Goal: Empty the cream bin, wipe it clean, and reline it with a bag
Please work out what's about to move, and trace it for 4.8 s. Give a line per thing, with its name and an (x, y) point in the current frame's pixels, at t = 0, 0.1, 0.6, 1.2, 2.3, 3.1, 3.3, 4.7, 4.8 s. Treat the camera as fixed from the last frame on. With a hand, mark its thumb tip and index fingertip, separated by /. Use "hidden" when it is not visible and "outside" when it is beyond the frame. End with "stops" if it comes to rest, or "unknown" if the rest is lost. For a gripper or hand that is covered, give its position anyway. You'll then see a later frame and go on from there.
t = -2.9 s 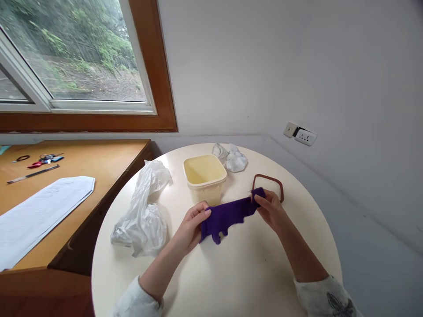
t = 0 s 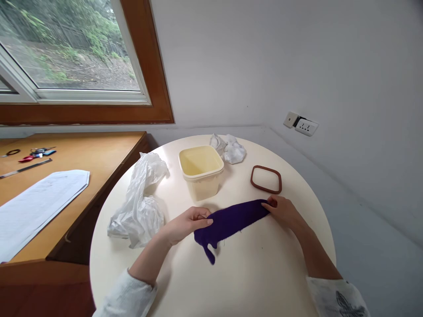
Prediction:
purple cloth: (229, 221) (228, 222) (232, 220) (223, 230) (229, 206) (304, 192) (293, 184) (266, 213) (262, 215)
brown bin rim ring: (266, 180) (266, 180) (266, 180) (266, 180) (266, 180) (269, 180) (262, 180) (240, 201) (237, 198)
left hand: (215, 220)/(207, 227) (215, 216)/(212, 223) (211, 204)/(224, 214) (218, 222)/(225, 215) (232, 218)/(235, 203) (259, 190)/(264, 188) (261, 193)/(263, 195) (212, 188)/(209, 208) (210, 190)/(209, 208)
right hand: (264, 204)/(269, 206) (262, 204)/(269, 208) (246, 204)/(250, 205) (233, 214)/(232, 212) (242, 206)/(230, 201) (313, 189)/(307, 184) (292, 186)/(291, 178) (277, 199)/(262, 211) (270, 207)/(255, 213)

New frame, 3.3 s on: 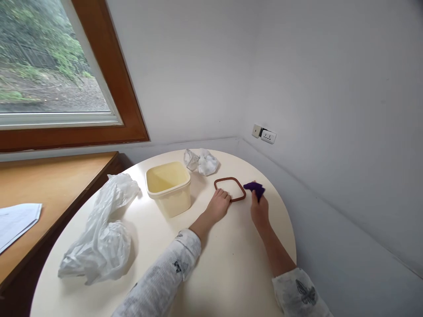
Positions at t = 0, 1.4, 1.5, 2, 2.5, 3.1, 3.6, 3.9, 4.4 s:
purple cloth: (256, 189) (222, 220) (221, 222) (220, 222) (219, 219) (253, 231) (264, 203) (234, 210) (237, 211)
brown bin rim ring: (230, 189) (199, 213) (196, 211) (197, 210) (204, 199) (223, 206) (224, 211) stops
left hand: (231, 201)/(233, 203) (175, 204)/(172, 224) (173, 206)/(171, 224) (177, 215)/(187, 230) (193, 217)/(204, 227) (226, 220)/(221, 222) (216, 238)/(223, 224) (185, 269)/(198, 251) (124, 255)/(134, 240)
right hand: (253, 191)/(253, 184) (228, 206)/(218, 218) (224, 213)/(214, 221) (225, 209)/(219, 208) (225, 214)/(222, 201) (255, 228)/(252, 216) (267, 194)/(262, 188) (234, 198)/(230, 202) (238, 204)/(239, 189)

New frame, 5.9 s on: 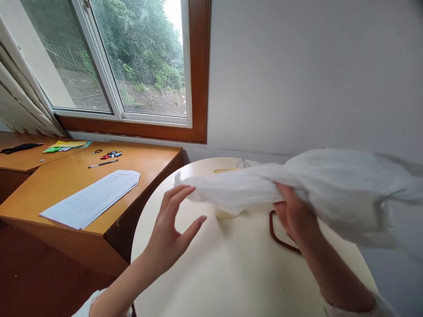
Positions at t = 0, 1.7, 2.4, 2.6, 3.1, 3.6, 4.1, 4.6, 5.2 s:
cream plastic bin: (227, 201) (230, 196) (232, 212) stops
large white plastic bag: hidden hidden (265, 183) (273, 192) (250, 177) (228, 207) (237, 208) (230, 206) (226, 215)
left hand: (200, 216)/(195, 190) (224, 182)/(218, 165) (230, 181)/(229, 178) (233, 162)/(230, 171) (216, 165)/(216, 170) (187, 191)/(191, 193) (209, 182)/(208, 176) (217, 173)/(213, 179) (209, 191)/(206, 187)

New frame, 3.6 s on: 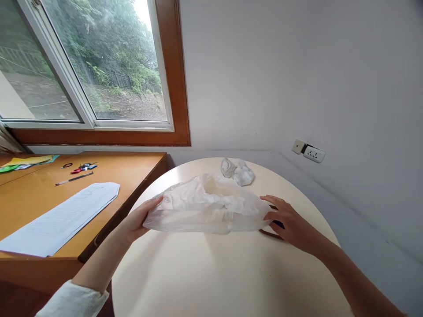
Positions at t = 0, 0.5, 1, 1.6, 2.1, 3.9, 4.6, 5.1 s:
large white plastic bag: (208, 207) (218, 207) (213, 207) (212, 217) (218, 218) (222, 231) stops
left hand: (166, 197)/(171, 199) (189, 185)/(189, 179) (198, 175)/(195, 181) (193, 194)/(190, 190) (217, 218)/(218, 214) (233, 244)/(231, 249) stops
right hand: (270, 224)/(261, 225) (258, 186)/(255, 182) (236, 185)/(234, 190) (236, 204)/(236, 198) (234, 203)/(230, 209) unknown

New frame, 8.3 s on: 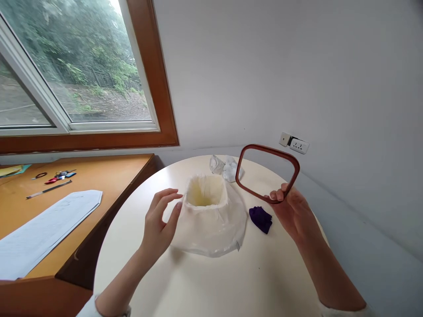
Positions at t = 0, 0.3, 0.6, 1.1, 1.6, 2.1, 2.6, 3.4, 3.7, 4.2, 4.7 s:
brown bin rim ring: (267, 173) (209, 192) (197, 197) (199, 186) (201, 188) (202, 191) (202, 191) (203, 193) (204, 193) (247, 158) (275, 167)
cream plastic bin: (208, 208) (208, 208) (208, 208) (208, 208) (208, 208) (208, 208) (208, 208) (208, 208) (207, 207) (243, 178) (271, 184)
large white plastic bag: (208, 218) (208, 218) (208, 218) (208, 218) (208, 218) (208, 218) (208, 218) (208, 218) (206, 222) (234, 186) (266, 187)
left hand: (180, 204)/(183, 197) (167, 179)/(181, 175) (177, 192)/(180, 178) (187, 193)/(182, 177) (192, 197)/(187, 186) (190, 201)/(188, 190) (190, 201)/(194, 183) (191, 204)/(194, 190) (192, 202)/(194, 187) (177, 207)/(176, 193) (184, 215)/(184, 205)
right hand: (288, 190)/(281, 193) (236, 208)/(230, 213) (230, 210)/(222, 209) (214, 213)/(224, 180) (219, 205)/(223, 180) (219, 207)/(221, 183) (219, 207)/(220, 187) (220, 207)/(220, 191) (219, 211)/(216, 198) (257, 176)/(255, 171) (287, 181)/(286, 180)

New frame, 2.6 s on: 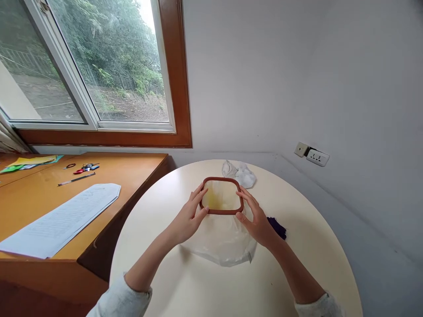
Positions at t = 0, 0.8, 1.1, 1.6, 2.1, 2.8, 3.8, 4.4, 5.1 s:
purple cloth: (278, 228) (278, 228) (278, 228) (278, 228) (278, 228) (277, 231) (302, 247) stops
brown bin rim ring: (221, 195) (221, 198) (221, 197) (267, 167) (294, 179) stops
cream plastic bin: (221, 212) (221, 212) (221, 213) (260, 187) (288, 195) stops
large white plastic bag: (219, 227) (219, 227) (219, 227) (249, 194) (281, 199) stops
left hand: (208, 205)/(211, 187) (208, 207)/(211, 193) (210, 206)/(211, 191) (193, 208)/(192, 194) (198, 217)/(197, 207) (196, 219)/(194, 221) (187, 224)/(182, 228) (190, 217)/(186, 224) (209, 239)/(210, 217)
right hand: (236, 213)/(237, 193) (236, 214)/(236, 197) (235, 218)/(233, 205) (277, 186)/(275, 181) (307, 195)/(305, 193) (292, 231)/(286, 227) (298, 250)/(301, 252) (258, 239)/(260, 246) (228, 242)/(226, 221)

